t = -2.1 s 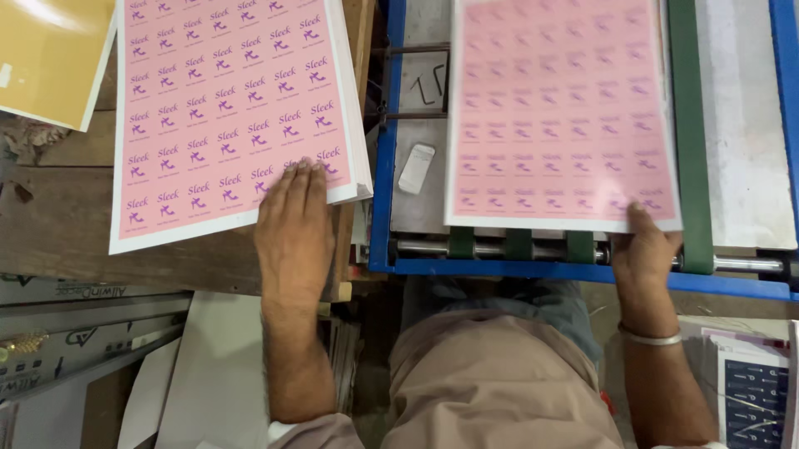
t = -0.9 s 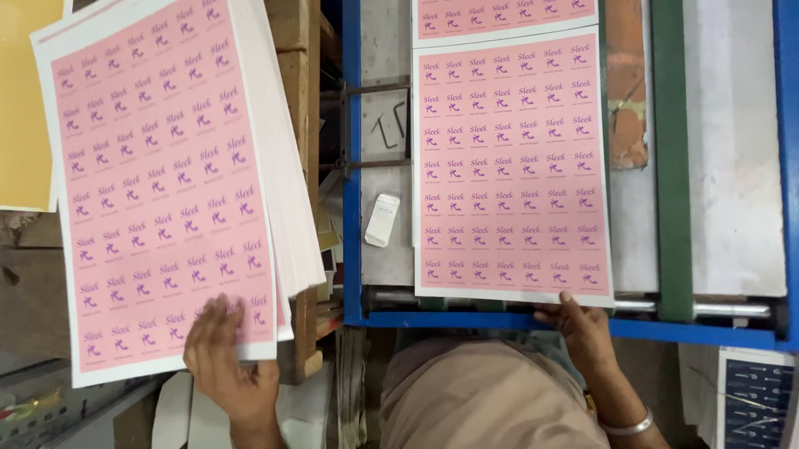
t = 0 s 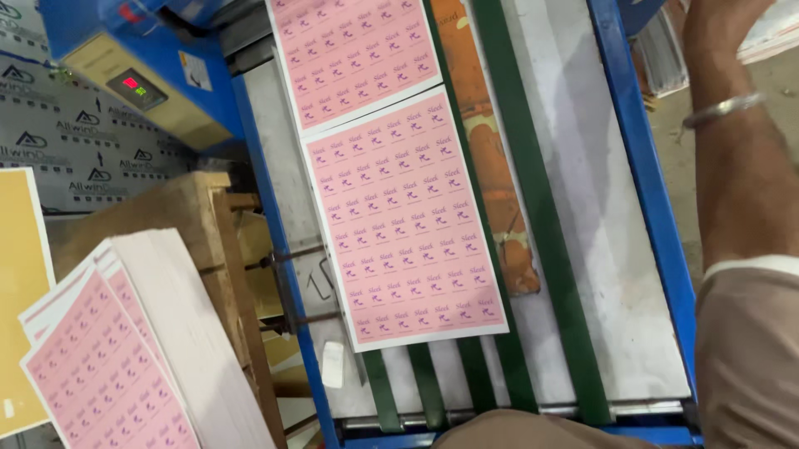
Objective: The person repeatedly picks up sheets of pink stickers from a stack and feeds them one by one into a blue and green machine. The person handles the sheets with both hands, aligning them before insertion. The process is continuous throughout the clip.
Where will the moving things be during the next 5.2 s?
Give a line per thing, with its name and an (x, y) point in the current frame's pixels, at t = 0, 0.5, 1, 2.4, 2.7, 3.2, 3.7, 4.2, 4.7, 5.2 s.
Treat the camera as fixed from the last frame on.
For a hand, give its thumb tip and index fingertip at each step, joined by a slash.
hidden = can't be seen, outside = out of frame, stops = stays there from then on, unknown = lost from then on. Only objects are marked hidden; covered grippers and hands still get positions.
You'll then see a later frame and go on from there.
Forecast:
pink sticker sheet: (106, 393) (121, 390) (110, 386) (486, 104) (485, 72) (485, 72) (485, 72) hidden hidden hidden
pink sticker sheet: hidden hidden hidden (169, 211) (160, 211) (304, 252) (527, 186) (519, 140) (507, 100) (507, 100)
pink sticker sheet: hidden hidden hidden hidden hidden (147, 196) (177, 175) (201, 191) (162, 197) (380, 146)
left hand: (210, 421)/(195, 409) (232, 412)/(210, 401) (274, 408)/(245, 397) (275, 350)/(271, 323) (260, 343)/(250, 314) (463, 354)/(444, 301) (296, 284)/(293, 261) (307, 296)/(301, 276) (238, 313)/(231, 291) (428, 338)/(413, 309)

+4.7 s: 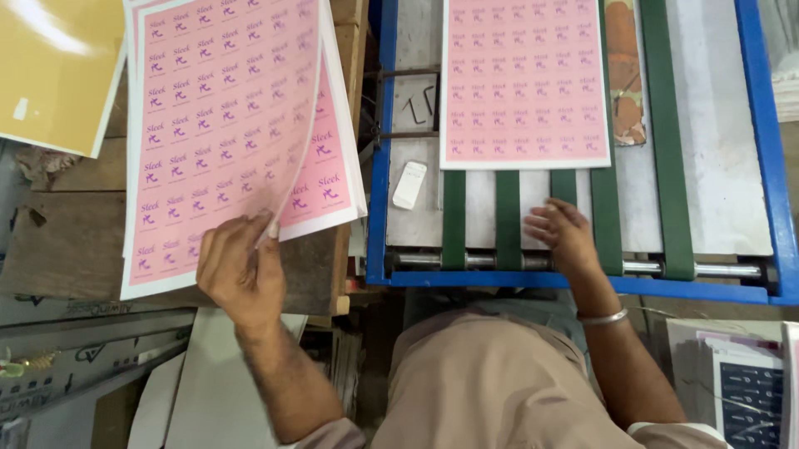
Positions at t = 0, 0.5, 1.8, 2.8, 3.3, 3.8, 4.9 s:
pink sticker sheet: (222, 125) (406, 116) (524, 97) hidden hidden hidden hidden
pink sticker sheet: (318, 168) (318, 168) (239, 125) (518, 112) (528, 155) (521, 108) (428, 80)
pink sticker sheet: hidden hidden hidden (226, 116) (240, 136) (238, 134) (481, 136)
left hand: (279, 238)/(276, 214) (450, 275)/(437, 247) (325, 239)/(310, 210) (343, 223)/(320, 192) (319, 235)/(325, 215) (315, 243)/(313, 214) (328, 219)/(326, 197)
right hand: (549, 205)/(545, 197) (538, 206)/(535, 194) (585, 211)/(581, 206) (596, 209)/(611, 202) (593, 251)/(599, 242) (578, 203)/(574, 201) (619, 224)/(634, 216)

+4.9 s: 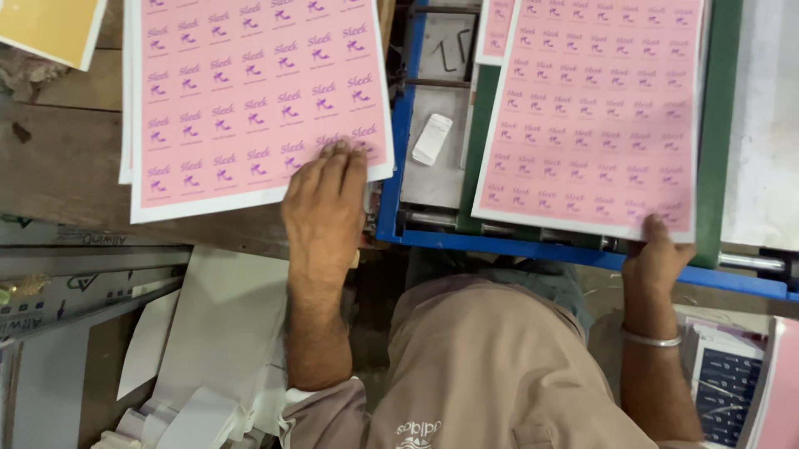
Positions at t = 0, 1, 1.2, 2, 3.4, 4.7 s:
pink sticker sheet: (593, 100) (604, 77) (633, 48) (633, 48) hidden hidden
pink sticker sheet: (256, 56) (273, 62) (246, 67) (539, 93) (602, 28) (602, 28)
pink sticker sheet: hidden hidden (364, 122) (255, 67) (247, 77) (566, 151)
pink sticker sheet: hidden hidden hidden hidden (364, 122) (265, 74)
left hand: (356, 177)/(358, 153) (353, 202)/(351, 167) (298, 185)/(300, 153) (379, 201)/(362, 162) (292, 194)/(293, 162) (339, 195)/(340, 172)
right hand: (654, 218)/(670, 211) (621, 194)/(616, 188) (610, 206)/(604, 198) (636, 194)/(648, 178) (630, 208)/(655, 201) (623, 265)/(628, 256)

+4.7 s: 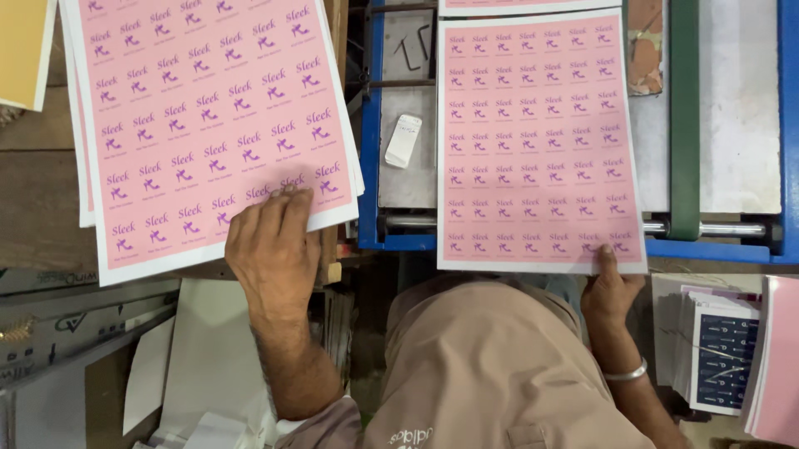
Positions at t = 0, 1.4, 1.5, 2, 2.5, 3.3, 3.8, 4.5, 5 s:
pink sticker sheet: (537, 140) (570, 35) (570, 35) (570, 35) hidden hidden hidden hidden hidden
pink sticker sheet: (210, 102) (402, 106) (477, 87) (545, 140) (535, 92) (529, 48) hidden hidden hidden
pink sticker sheet: hidden (163, 117) (163, 117) (193, 104) (196, 105) (332, 117) (537, 74) (536, 119) (530, 64)
pink sticker sheet: hidden hidden hidden hidden hidden (126, 148) (181, 104) (206, 107) (172, 113)
left hand: (307, 214)/(304, 191) (406, 270)/(387, 231) (353, 243)/(332, 203) (321, 218)/(312, 184) (316, 224)/(307, 191) (451, 243)/(443, 198) (311, 203)/(304, 171) (315, 213)/(308, 189) (257, 227)/(249, 189)
right hand: (605, 248)/(610, 238) (557, 183)/(554, 165) (590, 176)/(591, 164) (613, 248)/(617, 236) (599, 198)/(602, 189) (492, 214)/(477, 176) (614, 172)/(630, 150) (592, 226)/(597, 215) (597, 177)/(590, 171)

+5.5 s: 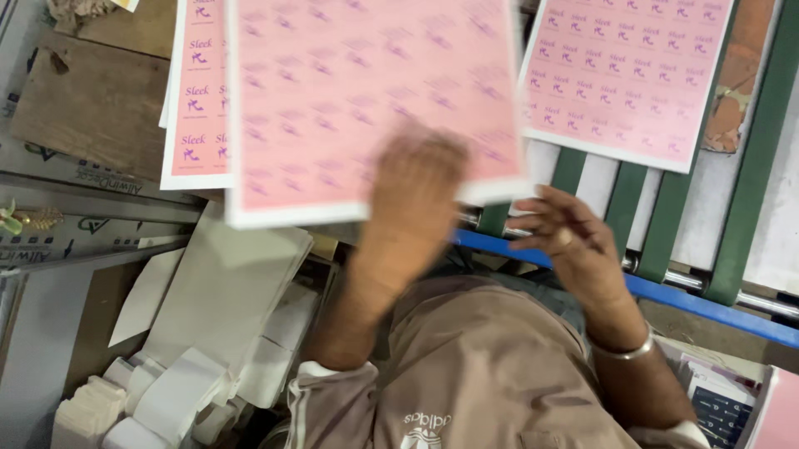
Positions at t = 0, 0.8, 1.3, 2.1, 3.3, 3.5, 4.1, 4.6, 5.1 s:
pink sticker sheet: (375, 69) (618, 144) (612, 127) (654, 60) hidden hidden hidden hidden hidden
pink sticker sheet: (200, 75) (304, 47) (312, 58) (438, 94) (613, 147) (613, 120) (648, 85) hidden hidden
pink sticker sheet: hidden hidden hidden (233, 59) (318, 48) (318, 40) (430, 82) (628, 116) (607, 173)
pink sticker sheet: hidden hidden hidden hidden hidden hidden (227, 64) (300, 49) (321, 18)
left hand: (446, 198)/(453, 150) (385, 173)/(387, 148) (379, 183)/(379, 157) (510, 239)/(520, 194) (394, 169)/(386, 133) (392, 177)/(387, 133) (522, 210)/(533, 166) (421, 132)/(402, 81) (393, 114)/(388, 99)
right hand: (568, 226)/(551, 189) (668, 262)/(685, 253) (659, 244)/(675, 241) (549, 238)/(530, 201) (645, 265)/(654, 258) (648, 234)/(661, 230) (576, 227)/(564, 190) (685, 227)/(706, 214) (643, 294)/(652, 285)

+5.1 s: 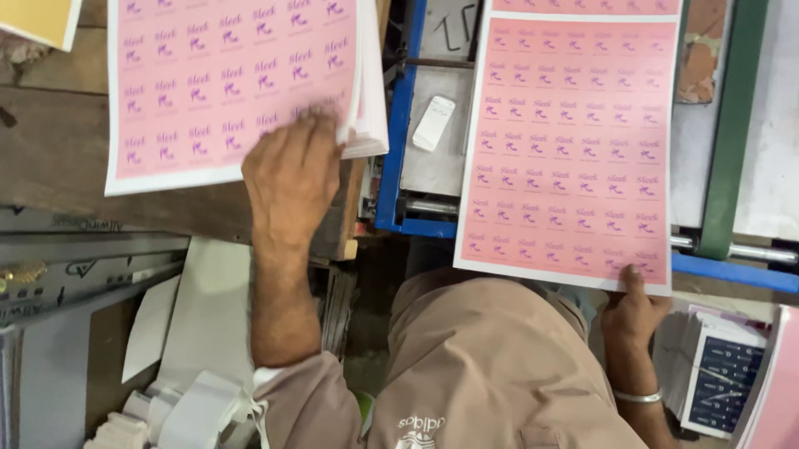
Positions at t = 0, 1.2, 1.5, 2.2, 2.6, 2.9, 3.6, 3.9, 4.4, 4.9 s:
pink sticker sheet: (569, 150) (621, 44) (621, 44) hidden hidden hidden hidden hidden hidden hidden
pink sticker sheet: (231, 50) (289, 82) (412, 103) (586, 143) (582, 112) (583, 80) (668, 43) (668, 43) hidden hidden
pink sticker sheet: hidden (194, 81) (194, 81) (281, 47) (283, 50) (275, 48) (397, 109) (557, 81) (584, 141) (587, 95)
pink sticker sheet: hidden hidden hidden hidden hidden hidden (169, 80) (245, 51) (265, 53) (264, 52)
left hand: (335, 129)/(326, 116) (348, 209)/(355, 168) (490, 264)/(479, 209) (327, 170)/(336, 154) (323, 175)/(335, 158) (335, 187)/(332, 160) (494, 265)/(482, 215) (373, 180)/(345, 137) (344, 168)/(343, 156) (344, 182)/(344, 162)
right hand: (631, 263)/(639, 251) (549, 222)/(534, 192) (520, 206)/(512, 179) (638, 264)/(643, 254) (627, 224)/(630, 215) (624, 190)/(618, 185) (526, 205)/(516, 180) (641, 181)/(654, 170) (637, 262)/(645, 253) (632, 198)/(642, 193)

